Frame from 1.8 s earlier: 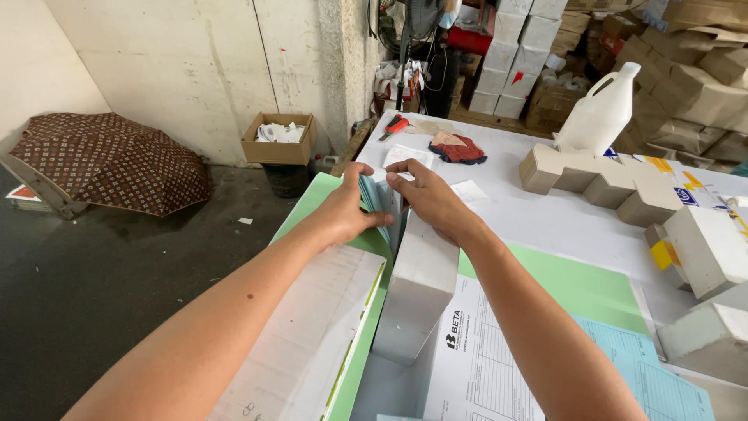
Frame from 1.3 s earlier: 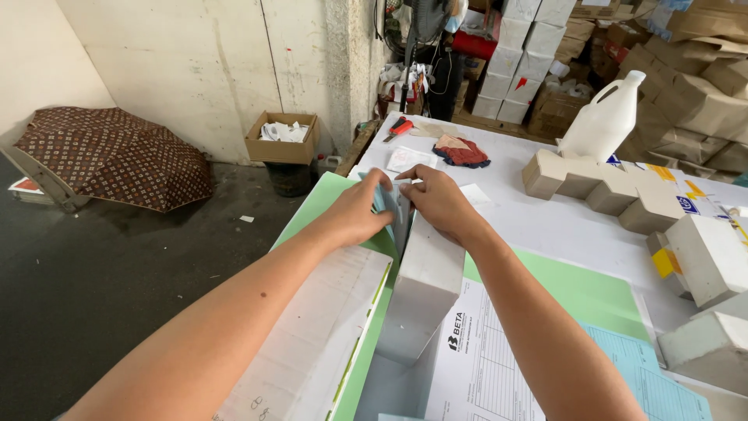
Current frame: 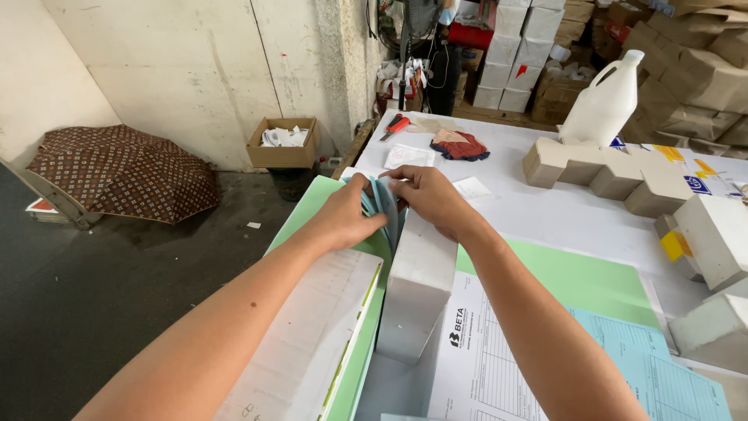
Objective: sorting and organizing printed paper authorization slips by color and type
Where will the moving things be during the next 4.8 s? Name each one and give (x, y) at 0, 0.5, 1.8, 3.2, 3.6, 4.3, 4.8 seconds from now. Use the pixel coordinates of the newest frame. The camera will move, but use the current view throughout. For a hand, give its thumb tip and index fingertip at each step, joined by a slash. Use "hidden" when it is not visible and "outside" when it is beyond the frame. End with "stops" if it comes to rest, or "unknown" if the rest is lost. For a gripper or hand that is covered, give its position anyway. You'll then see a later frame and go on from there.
stack of collated blue, white and green sheets: (383, 210) (381, 209) (381, 223) (380, 211) (379, 208) (369, 220) (368, 209)
left hand: (385, 222)/(366, 197) (389, 218)/(366, 198) (393, 220)/(378, 212) (390, 212)/(363, 168) (387, 213)/(362, 170) (384, 222)/(347, 153) (384, 221)/(345, 156)
right hand: (391, 185)/(380, 182) (384, 187)/(379, 185) (395, 187)/(391, 176) (380, 195)/(392, 185) (387, 196)/(393, 182) (367, 196)/(372, 197) (376, 198)/(378, 190)

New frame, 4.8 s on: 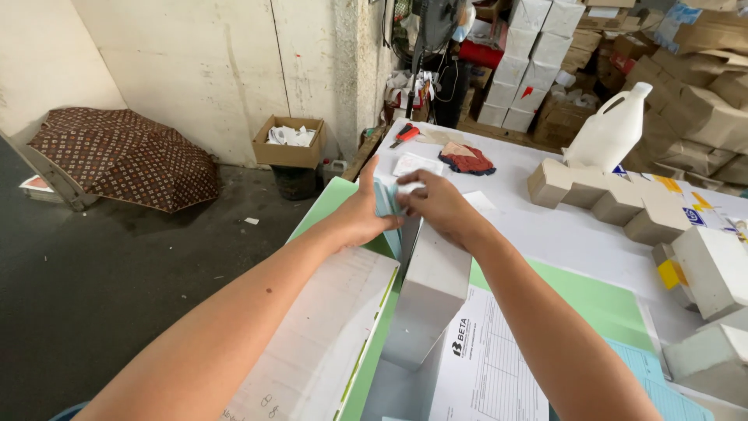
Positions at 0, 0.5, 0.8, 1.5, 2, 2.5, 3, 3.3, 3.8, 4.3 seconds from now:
stack of collated blue, white and green sheets: (389, 210) (395, 217) (393, 220) (393, 223) (386, 225) (384, 227) (381, 242) outside stops
left hand: (402, 224)/(369, 156) (401, 224)/(370, 157) (401, 227)/(371, 159) (400, 226)/(372, 159) (404, 227)/(370, 159) (403, 226)/(370, 161) (408, 227)/(369, 160) (356, 269)/(368, 255) (285, 380)/(307, 348) outside
right hand: (397, 201)/(398, 193) (413, 197)/(413, 175) (414, 194)/(407, 185) (397, 193)/(398, 208) (400, 184)/(402, 204) (414, 192)/(409, 203) (418, 186)/(409, 191) (425, 199)/(425, 191) outside outside

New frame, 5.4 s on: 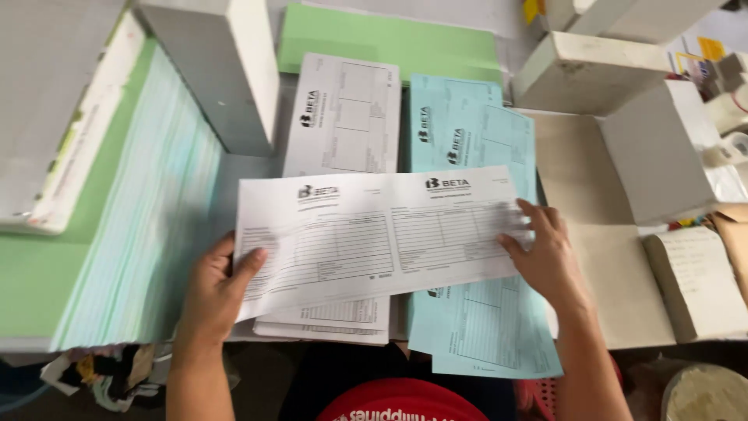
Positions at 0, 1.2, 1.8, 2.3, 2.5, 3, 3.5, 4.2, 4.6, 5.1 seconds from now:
white BETA authorization slip: (383, 240) (386, 227) hidden hidden hidden (537, 217) (543, 323) hidden hidden hidden
blue BETA authorization slip: (491, 292) (491, 292) (537, 203) (588, 291) (601, 313) (596, 292) (579, 237) (578, 225) stops
left hand: (259, 253)/(250, 227) (262, 243)/(253, 227) (573, 324)/(575, 265) (481, 295)/(492, 263) (471, 302)/(478, 263) (471, 308)/(473, 266) (466, 311)/(466, 270) (464, 310)/(466, 266) (452, 280)/(442, 235) (429, 280)/(414, 230)
right hand: (504, 235)/(518, 204) (526, 270)/(539, 246) (602, 202)/(597, 180) unknown

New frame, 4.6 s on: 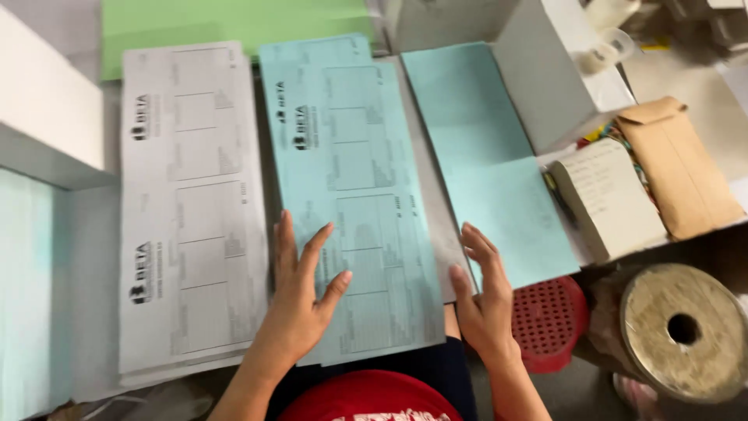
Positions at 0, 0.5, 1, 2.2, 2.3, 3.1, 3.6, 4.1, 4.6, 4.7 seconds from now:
bunch of white and blue BETA slips: hidden hidden (182, 229) (350, 215) (375, 206) (355, 183) (210, 221) (236, 232) (370, 198) (365, 199)
left hand: (350, 278)/(332, 230) (308, 293)/(291, 236) (38, 377)/(30, 361) (198, 400)/(210, 378) (195, 395)/(202, 382) (200, 386)/(199, 379) (190, 379)/(181, 368) (190, 388)/(179, 351) (193, 361)/(191, 351) (196, 362)/(190, 352)
right hand: (469, 265)/(471, 237) (357, 237)/(379, 190) (203, 379)/(195, 332) (380, 383)/(386, 349) (399, 374)/(403, 342) (401, 219)/(407, 181) (212, 388)/(228, 361) (328, 335)/(311, 317) (427, 342)/(423, 336) (424, 337)/(420, 338)

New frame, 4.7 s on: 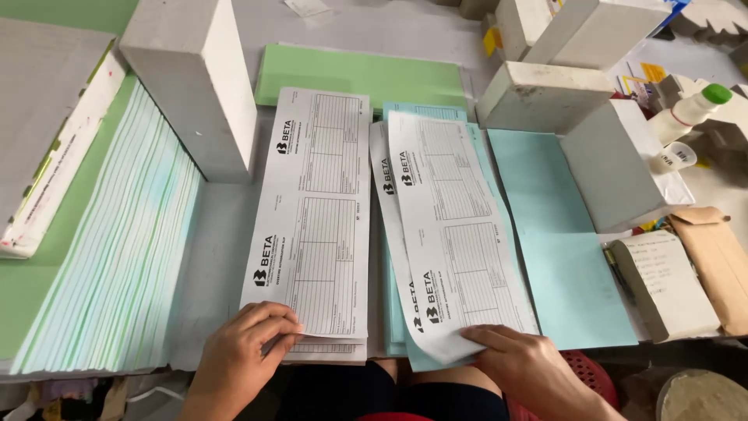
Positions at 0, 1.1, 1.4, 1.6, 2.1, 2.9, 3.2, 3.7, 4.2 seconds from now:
bunch of white and blue BETA slips: (450, 228) (322, 205) (367, 172) (438, 242) (472, 209) (468, 227) (463, 219) (400, 169) (347, 212)
left hand: (295, 338)/(292, 328) (298, 326)/(280, 312) (307, 362)/(299, 325) (305, 354)/(304, 330) (304, 350)/(303, 340) (299, 347)/(298, 336) (300, 349)/(299, 340) (304, 341)/(298, 332) (300, 323)/(278, 299)
right hand: (491, 356)/(486, 357) (343, 304)/(338, 300) (450, 257)/(435, 241) (460, 357)/(464, 352) (510, 312)/(480, 301) (473, 357)/(470, 346) (474, 337)/(478, 326) (432, 246)/(387, 228) (336, 318)/(337, 309)

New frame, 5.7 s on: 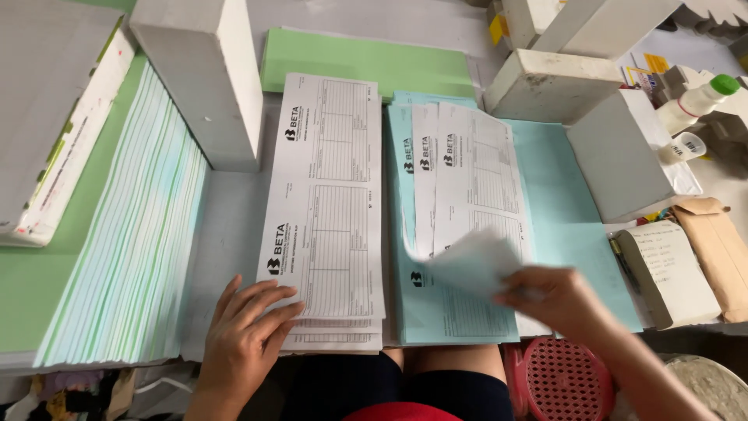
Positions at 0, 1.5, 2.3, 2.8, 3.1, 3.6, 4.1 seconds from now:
bunch of white and blue BETA slips: (467, 199) (476, 208) (476, 212) (474, 211) (474, 215) (474, 212) (472, 206)
left hand: (292, 322)/(299, 306) (311, 332)/(311, 322) (307, 329)/(298, 322) stops
right hand: (504, 300)/(499, 291) (487, 329)/(476, 314) (489, 334)/(496, 335) (487, 316)/(495, 308) (494, 309)/(502, 315) (497, 301)/(501, 307) (507, 290)/(503, 266)

